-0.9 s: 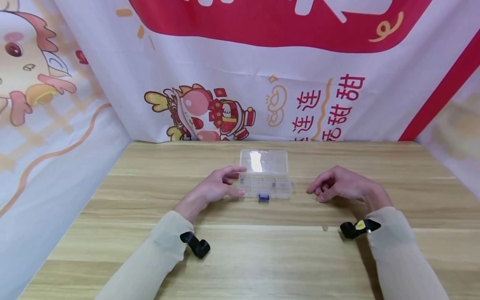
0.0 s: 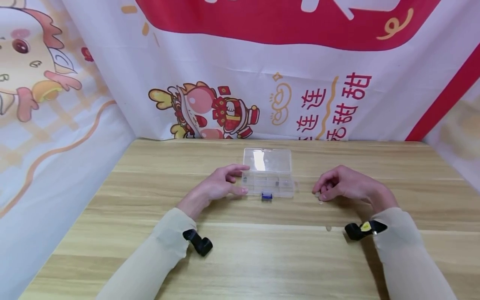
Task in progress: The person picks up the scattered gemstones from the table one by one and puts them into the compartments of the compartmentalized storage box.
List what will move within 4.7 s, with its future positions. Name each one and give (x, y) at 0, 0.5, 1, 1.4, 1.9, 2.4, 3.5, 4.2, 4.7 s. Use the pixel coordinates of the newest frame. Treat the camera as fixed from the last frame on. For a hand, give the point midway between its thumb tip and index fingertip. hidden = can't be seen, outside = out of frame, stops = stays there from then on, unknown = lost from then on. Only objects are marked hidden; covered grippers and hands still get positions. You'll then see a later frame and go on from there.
small clear gemstone: (317, 194) (314, 191) (312, 187) (308, 186) (300, 185) (295, 185) (290, 189) (289, 193) (289, 193)
right hand: (312, 195) (310, 190) (308, 188) (305, 186) (297, 186) (291, 186) (287, 189) (287, 188) (298, 186)

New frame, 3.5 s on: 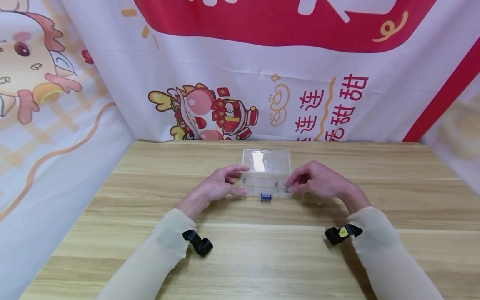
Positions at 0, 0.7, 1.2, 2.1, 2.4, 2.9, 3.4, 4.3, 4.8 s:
small clear gemstone: (320, 203) (320, 203) (320, 203) (320, 203) (320, 203) (320, 203) (318, 201) (307, 193) (297, 186)
right hand: (286, 189) (286, 188) (297, 186) (313, 201) (313, 202) (314, 203) (313, 201) (303, 192) (295, 186)

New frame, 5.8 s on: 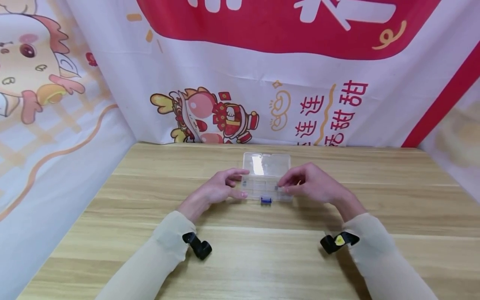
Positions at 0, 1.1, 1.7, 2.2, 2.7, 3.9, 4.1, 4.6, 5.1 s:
small pale gemstone: (327, 232) (327, 232) (327, 232) (327, 232) (327, 232) (327, 232) (327, 232) (324, 227) (318, 214)
right hand: (278, 188) (272, 191) (273, 190) (291, 193) (320, 218) (321, 232) (321, 232) (320, 227) (313, 214)

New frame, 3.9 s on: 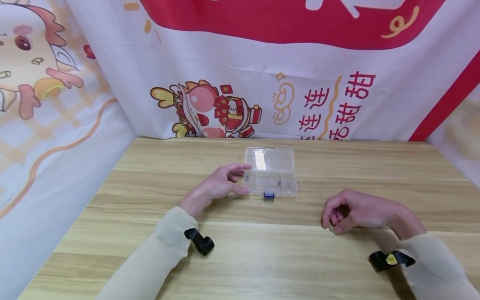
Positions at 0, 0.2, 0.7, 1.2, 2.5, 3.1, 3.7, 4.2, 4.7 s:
small pale gemstone: (331, 228) (331, 228) (328, 223) (322, 210) (304, 192) (282, 181) (267, 185) (266, 186) hidden
right hand: (325, 228) (325, 228) (324, 223) (317, 210) (299, 192) (279, 180) (264, 184) (263, 184) (275, 164)

